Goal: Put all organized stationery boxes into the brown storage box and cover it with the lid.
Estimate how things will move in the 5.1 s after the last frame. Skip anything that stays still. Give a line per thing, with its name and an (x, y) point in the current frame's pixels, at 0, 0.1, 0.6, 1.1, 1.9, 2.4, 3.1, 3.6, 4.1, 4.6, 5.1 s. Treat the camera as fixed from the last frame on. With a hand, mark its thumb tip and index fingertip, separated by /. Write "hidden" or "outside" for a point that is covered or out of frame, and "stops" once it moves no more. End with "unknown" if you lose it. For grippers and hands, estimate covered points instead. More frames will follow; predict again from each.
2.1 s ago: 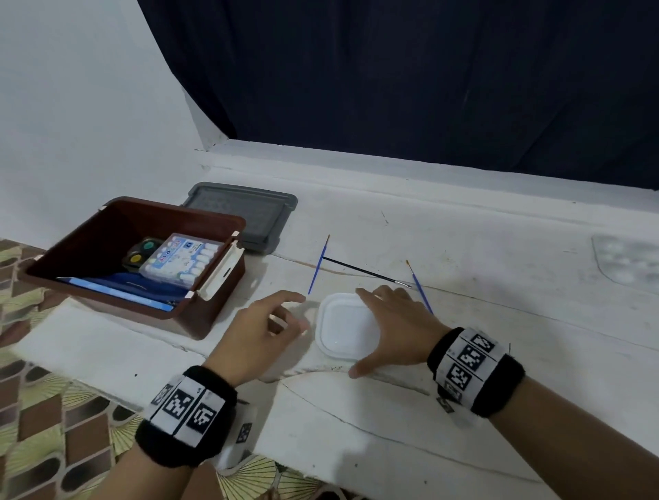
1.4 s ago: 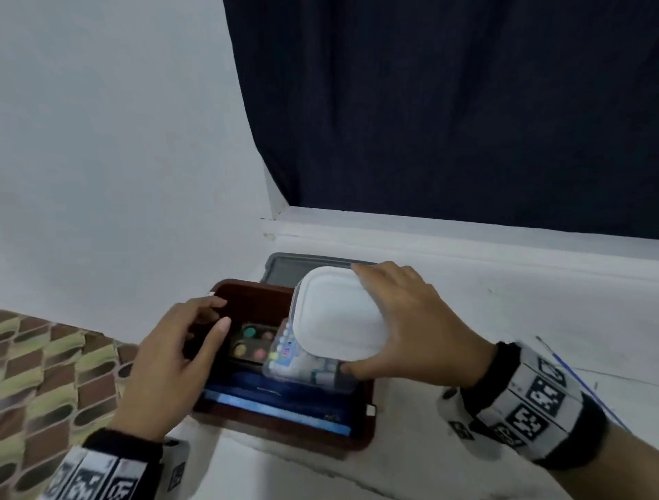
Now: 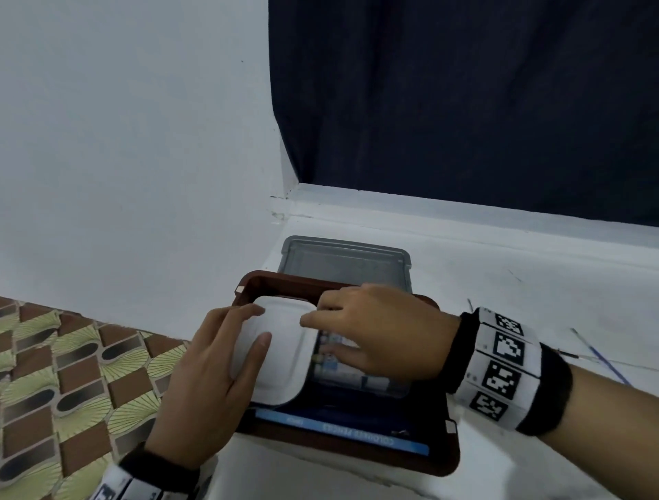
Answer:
blue paintbrush: (475, 332) (475, 332) (475, 332) (481, 327) (453, 300) (537, 357) (571, 414) (586, 400) outside outside (637, 303)
blue paintbrush: (601, 357) (601, 357) (613, 368) (625, 379) (647, 383) (654, 407) (614, 421) (622, 403) outside outside outside
black paintbrush: (571, 356) (571, 356) (571, 356) (571, 356) (571, 356) (597, 358) (643, 438) outside outside outside outside
left hand: (266, 338)/(264, 314) (281, 340)/(281, 318) (488, 364)/(481, 363) (555, 360)/(546, 353) (479, 323)/(478, 318) (553, 357)/(556, 356) (610, 415)/(592, 416) (636, 408)/(621, 413) (637, 300)/(648, 313) (649, 309)/outside (545, 298)/(565, 300)
right hand: (323, 344)/(302, 323) (348, 339)/(328, 318) (584, 361)/(582, 356) (630, 373)/(633, 363) (640, 373)/(651, 372) outside (623, 411)/(629, 422) (621, 383)/(623, 399) outside outside outside

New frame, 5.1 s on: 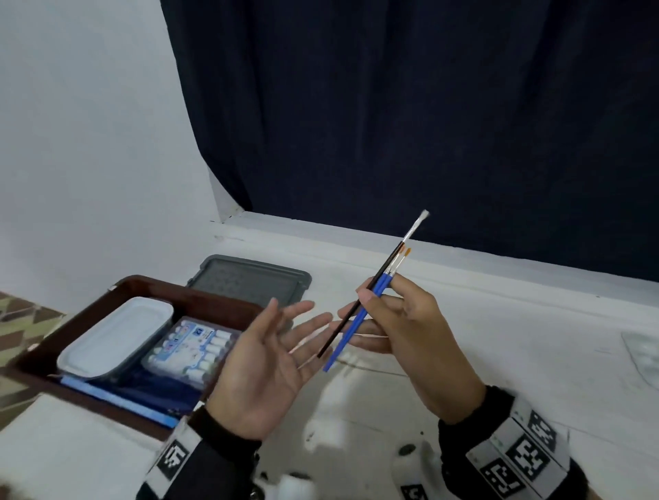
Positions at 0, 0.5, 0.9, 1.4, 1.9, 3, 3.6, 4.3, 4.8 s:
blue paintbrush: (364, 310) (169, 303) (146, 335) (121, 339) (124, 334) stops
blue paintbrush: (367, 312) (173, 305) (149, 335) (124, 339) (128, 334) stops
black paintbrush: (373, 283) (165, 285) (139, 318) (120, 330) stops
white paint palette: (644, 358) (644, 358) (644, 358) (644, 358) (644, 358) (644, 358) (648, 359) (476, 460) (460, 478)
left hand: (281, 299)/(313, 305) (52, 294)/(79, 298) (52, 304)/(75, 296) (49, 311)/(72, 300) (64, 316)/(86, 304) (411, 434)/(410, 399) (421, 407)/(418, 396) (395, 414)/(405, 406) (355, 451)/(368, 441)
right hand: (366, 287)/(359, 297) (158, 291)/(168, 301) (125, 323)/(143, 329) (101, 321)/(125, 328) (97, 309)/(111, 309) (593, 409)/(604, 390) (574, 377)/(578, 369) (498, 466)/(489, 432) outside/(465, 474)

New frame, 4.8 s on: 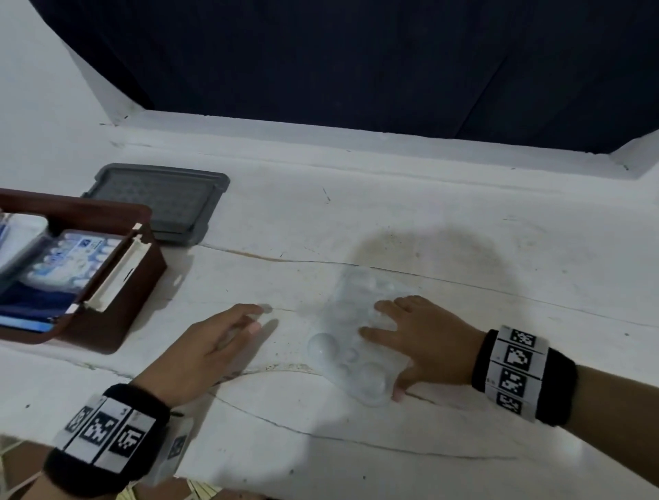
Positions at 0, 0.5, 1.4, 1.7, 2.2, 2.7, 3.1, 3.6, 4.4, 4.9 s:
white paint palette: (360, 335) (339, 331) (271, 242) (154, 184) (4, 168) (98, 265) (72, 269) (115, 283) stops
gray storage box lid: (160, 200) (160, 200) (160, 200) (160, 200) (160, 200) (160, 200) (160, 200) (160, 200) (150, 190) (141, 167)
left hand: (254, 326)/(269, 316) (248, 321)/(263, 313) (47, 219)/(92, 211) outside outside outside outside outside/(11, 147) (73, 175)/(89, 159) (54, 151)/(71, 147)
right hand: (386, 393)/(369, 332) (359, 377)/(353, 328) (280, 215)/(280, 249) (105, 166)/(105, 186) outside outside outside (156, 153)/(159, 156) (182, 183)/(198, 170) (183, 165)/(180, 169)

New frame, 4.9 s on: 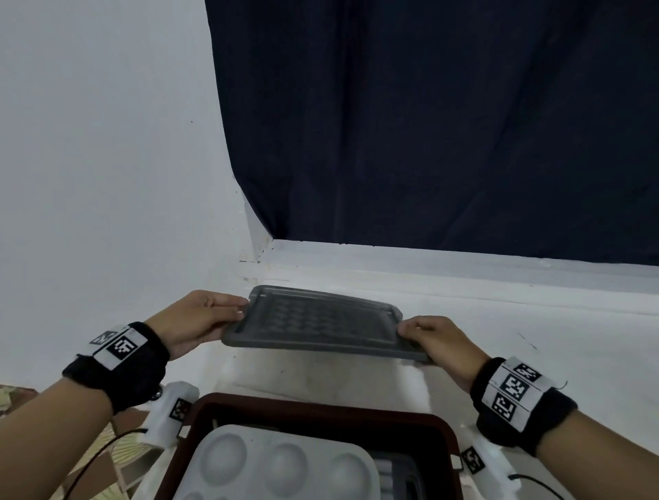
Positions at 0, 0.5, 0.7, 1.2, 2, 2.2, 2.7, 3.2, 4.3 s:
gray storage box lid: (323, 323) (308, 343) (303, 411) outside outside outside outside outside (337, 288)
brown storage box: (314, 456) (314, 456) (314, 456) (314, 456) (314, 456) (314, 456) (314, 456) (314, 456) (338, 356)
left hand: (240, 316)/(251, 306) (174, 360)/(190, 315) (138, 436)/(160, 379) outside outside/(153, 489) outside/(158, 489) outside/(163, 467) outside/(174, 457) (276, 281)/(263, 261)
right hand: (400, 328)/(393, 332) (438, 355)/(427, 353) (449, 422)/(447, 401) outside outside outside outside/(463, 490) outside/(457, 492) (400, 282)/(411, 266)

